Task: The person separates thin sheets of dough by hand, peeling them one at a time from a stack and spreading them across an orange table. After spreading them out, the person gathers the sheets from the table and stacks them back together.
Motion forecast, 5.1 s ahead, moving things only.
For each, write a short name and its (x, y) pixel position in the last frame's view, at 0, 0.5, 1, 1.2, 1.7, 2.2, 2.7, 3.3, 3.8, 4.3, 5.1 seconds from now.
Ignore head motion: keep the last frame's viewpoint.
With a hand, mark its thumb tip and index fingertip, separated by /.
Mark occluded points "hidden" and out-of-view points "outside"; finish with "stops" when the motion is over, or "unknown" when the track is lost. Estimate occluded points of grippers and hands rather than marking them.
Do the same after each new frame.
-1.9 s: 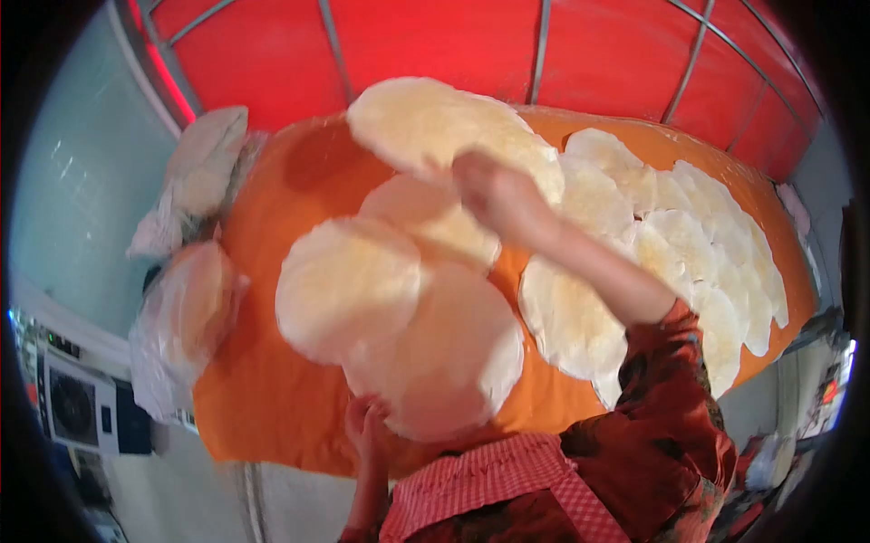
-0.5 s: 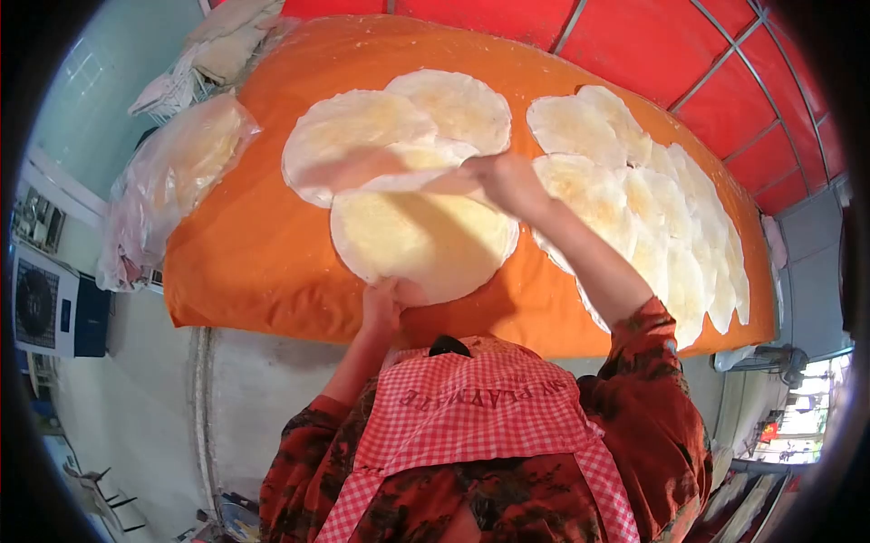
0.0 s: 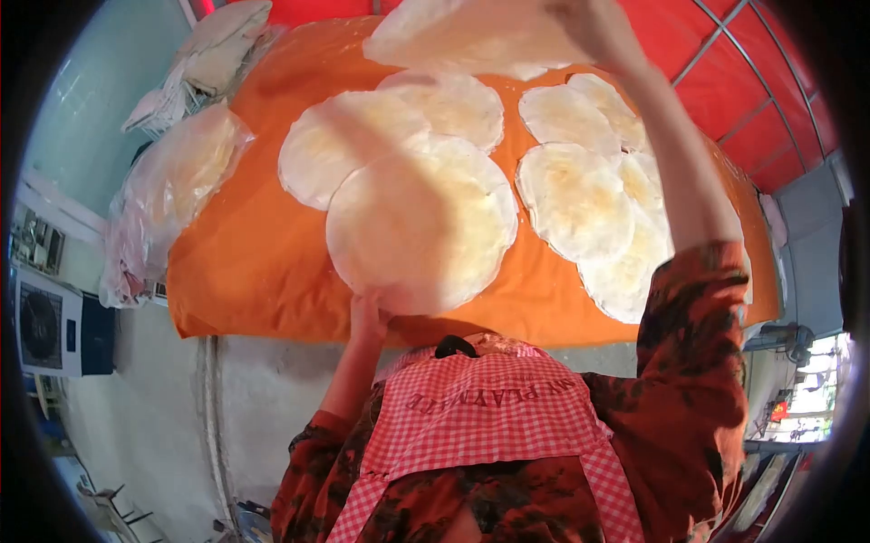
thin round dough sheet: (424, 217) (418, 220) (383, 208) (357, 149) (349, 215) stops
thin round dough sheet: (575, 202) (575, 202) (575, 202) (575, 202) (575, 202) (575, 202) (625, 168) (577, 255) stops
left hand: (382, 287)/(387, 283) (390, 292)/(397, 282) (382, 279)/(397, 266) (385, 289)/(395, 278) (404, 317)/(408, 305) (517, 297)/(515, 294) (523, 295)/(520, 291) (520, 263)/(541, 252) (539, 264)/(548, 255) (534, 278)/(536, 274) (568, 287)/(567, 278)
right hand: (555, 19)/(550, 12) (433, 289)/(437, 280) (423, 222)/(428, 221) (374, 110)/(377, 111) (459, 207)/(460, 210) (621, 251)/(617, 257) (666, 145)/(662, 142) (580, 305)/(576, 273) (569, 288)/(571, 264) (706, 139)/(701, 143) (596, 308)/(598, 297)

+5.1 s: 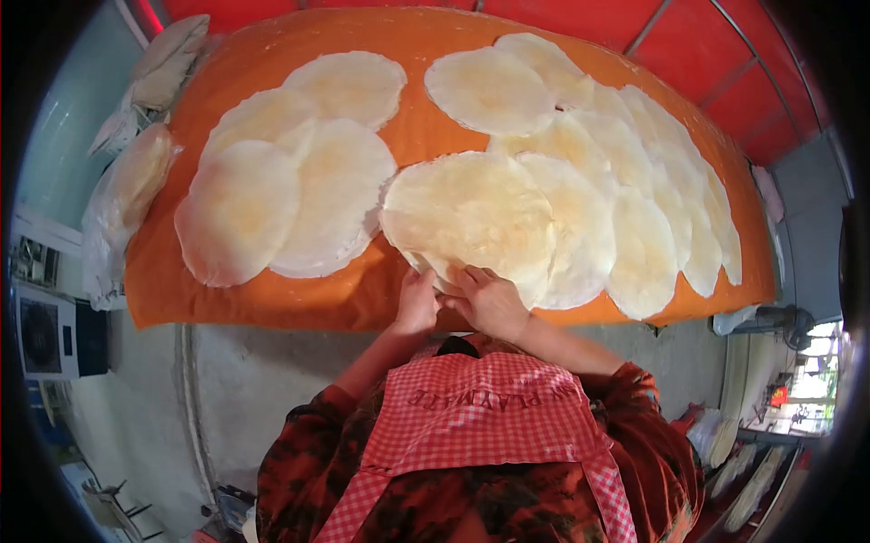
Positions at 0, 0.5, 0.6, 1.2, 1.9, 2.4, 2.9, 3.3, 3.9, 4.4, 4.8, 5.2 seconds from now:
thin round dough sheet: (469, 224) (477, 179) (482, 185) (375, 224) (376, 201) (338, 204) (370, 224) stops
thin round dough sheet: (574, 233) (574, 233) (574, 233) (574, 233) (574, 233) (574, 233) (574, 233) (561, 219) (520, 227) (525, 231) stops
left hand: (435, 266)/(439, 256) (396, 273)/(354, 248) (399, 278)/(346, 238) (328, 275)/(325, 264) (339, 193)/(344, 171) (315, 106)/(333, 84) (399, 257)/(403, 236) (451, 265)/(456, 250) (447, 231)/(476, 230) (447, 227)/(478, 227) (468, 251)/(472, 239) (455, 251)/(457, 250)
right hand: (464, 292)/(464, 278) (571, 159)/(559, 154) (563, 127)/(548, 121) (393, 188)/(383, 173) (527, 208)/(539, 175) (439, 219)/(437, 216) (600, 279)/(609, 276) (609, 241)/(607, 238) (493, 296)/(499, 259) (483, 284)/(500, 249) (492, 274)/(495, 255) (630, 155)/(623, 142)

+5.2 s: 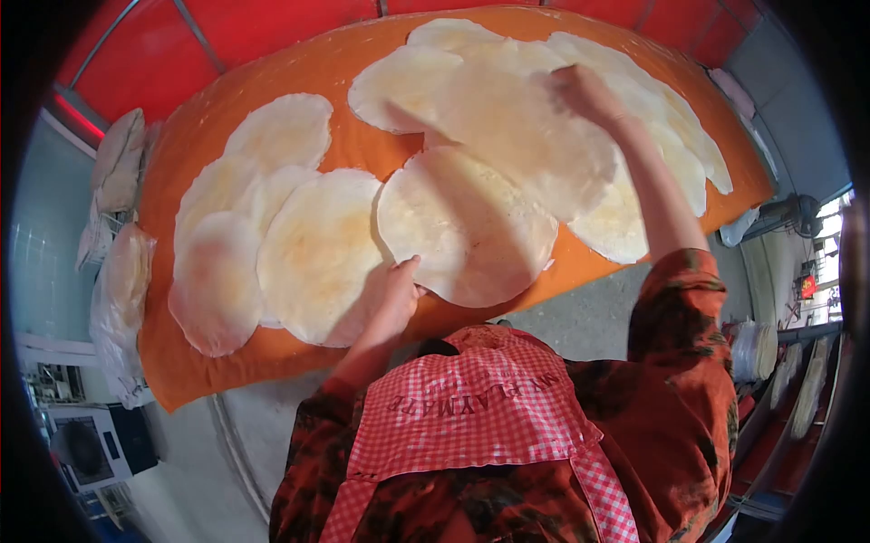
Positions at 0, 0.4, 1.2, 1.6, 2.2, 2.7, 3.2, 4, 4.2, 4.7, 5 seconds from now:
thin round dough sheet: (466, 224) (460, 221) (454, 215) (403, 158) (315, 155) (321, 174) stops
thin round dough sheet: (404, 88) (404, 88) (404, 88) (404, 88) (404, 88) (404, 88) (406, 70) (376, 222) (379, 222) stops
left hand: (416, 257)/(420, 255) (404, 261)/(412, 259) (419, 261)/(426, 260) (410, 258)/(423, 263) (290, 302)/(296, 302) (279, 327)/(277, 328) (270, 330)/(269, 330) (315, 286)/(336, 258) (328, 281)/(342, 259) (343, 291)/(344, 284) (342, 284)/(345, 276)
right hand: (551, 103)/(541, 93) (553, 94)/(539, 92) (447, 286)/(443, 259) (400, 113)/(383, 114) (370, 106)/(372, 99) (473, 98)/(479, 98) (431, 26)/(432, 23) (379, 302)/(363, 256) (364, 293)/(358, 251) (410, 91)/(404, 99) (387, 138)/(366, 134)

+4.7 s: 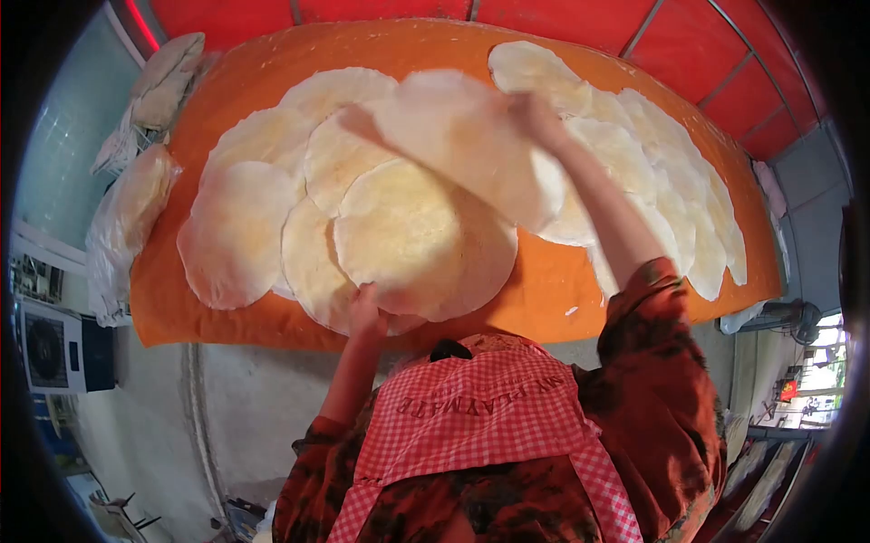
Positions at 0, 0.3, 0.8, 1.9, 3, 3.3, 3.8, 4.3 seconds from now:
thin round dough sheet: (427, 233) (429, 229) (426, 221) (421, 95) stops
thin round dough sheet: (540, 76) (540, 76) (540, 76) (540, 76) (591, 2) (563, 230) (564, 238) (562, 249)
left hand: (372, 282)/(374, 275) (377, 275)/(381, 268) (372, 264)/(392, 254) (515, 234)/(517, 225) (508, 227)/(506, 221) (479, 230)/(505, 225) (499, 247)/(514, 244) (504, 256)/(505, 249)
right hand: (505, 110)/(495, 114) (480, 150)/(459, 137) (428, 273)/(431, 262) (579, 115)/(578, 117) (632, 58)/(626, 47) (625, 271)/(614, 259) (522, 281)/(535, 246) (588, 235)/(585, 229)

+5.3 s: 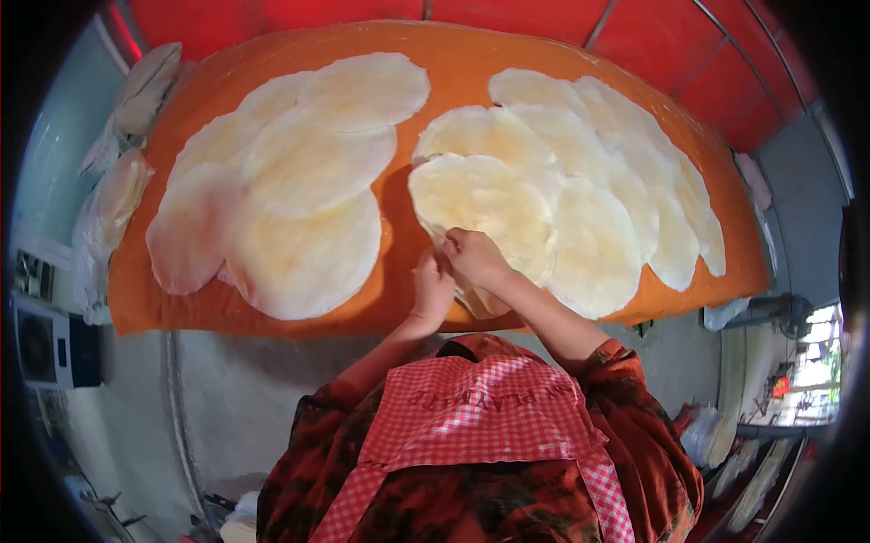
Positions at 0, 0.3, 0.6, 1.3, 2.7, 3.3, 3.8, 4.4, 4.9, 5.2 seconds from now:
thin round dough sheet: (483, 224) (481, 218) (422, 146) (382, 249) stops
thin round dough sheet: (483, 140) (483, 140) (483, 140) (483, 140) (446, 224) (453, 227) (449, 228) (443, 223) (438, 183) (391, 102)
left hand: (447, 260)/(449, 255) (460, 279)/(464, 275) (441, 320)/(441, 323) (457, 320)/(454, 317) (395, 273)/(415, 262) (412, 282)/(411, 271) (412, 282)/(414, 272) (417, 282)/(425, 280) (409, 271)/(425, 266) (403, 285)/(412, 275)
right hand: (446, 250)/(452, 244) (478, 196)/(471, 191) (444, 77)/(440, 79) (539, 198)/(533, 200) (432, 294)/(429, 275) (545, 56)/(542, 50) (597, 20)/(591, 13) (441, 279)/(442, 266) (446, 162)/(438, 159) (472, 68)/(478, 71)

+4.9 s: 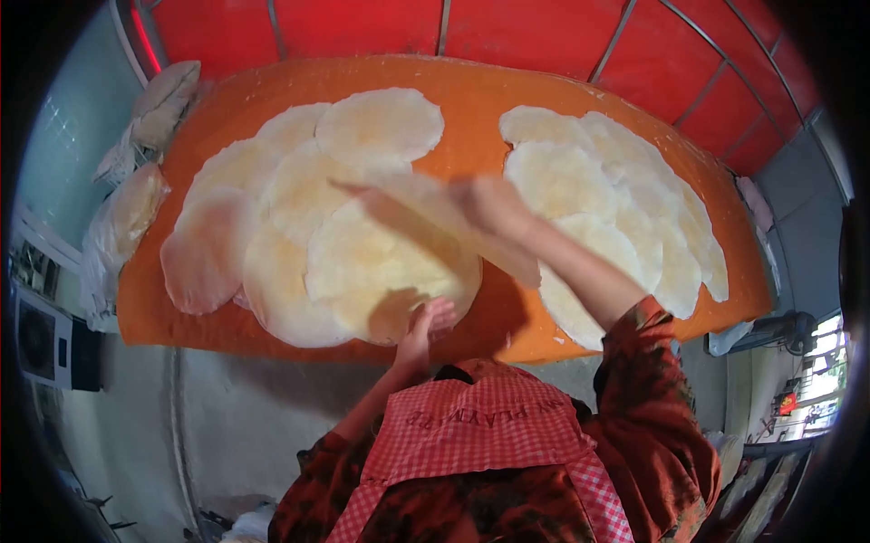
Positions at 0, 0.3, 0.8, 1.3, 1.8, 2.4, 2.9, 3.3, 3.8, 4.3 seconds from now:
thin round dough sheet: (455, 221) (410, 141) (431, 191) stops
thin round dough sheet: (589, 278) (589, 278) (589, 278) (589, 278) (638, 237) (555, 257) (557, 247) (560, 251) (558, 236) (558, 252)
left hand: (427, 305)/(442, 300) (421, 318)/(429, 309) (463, 324)/(471, 319) (512, 323)/(513, 319) (515, 316)/(513, 315) (520, 267)/(539, 257) (533, 266)/(542, 264) (531, 277)/(533, 276) (535, 287)/(540, 289) (541, 289)/(548, 295)
right hand: (466, 204)/(459, 201) (488, 111)/(494, 113) (569, 228)/(571, 227) (640, 283)/(642, 288) (672, 204)/(668, 188) (572, 314)/(564, 283) (551, 290)/(554, 260) (623, 207)/(622, 208) (580, 271)/(578, 261) (568, 298)/(568, 284)

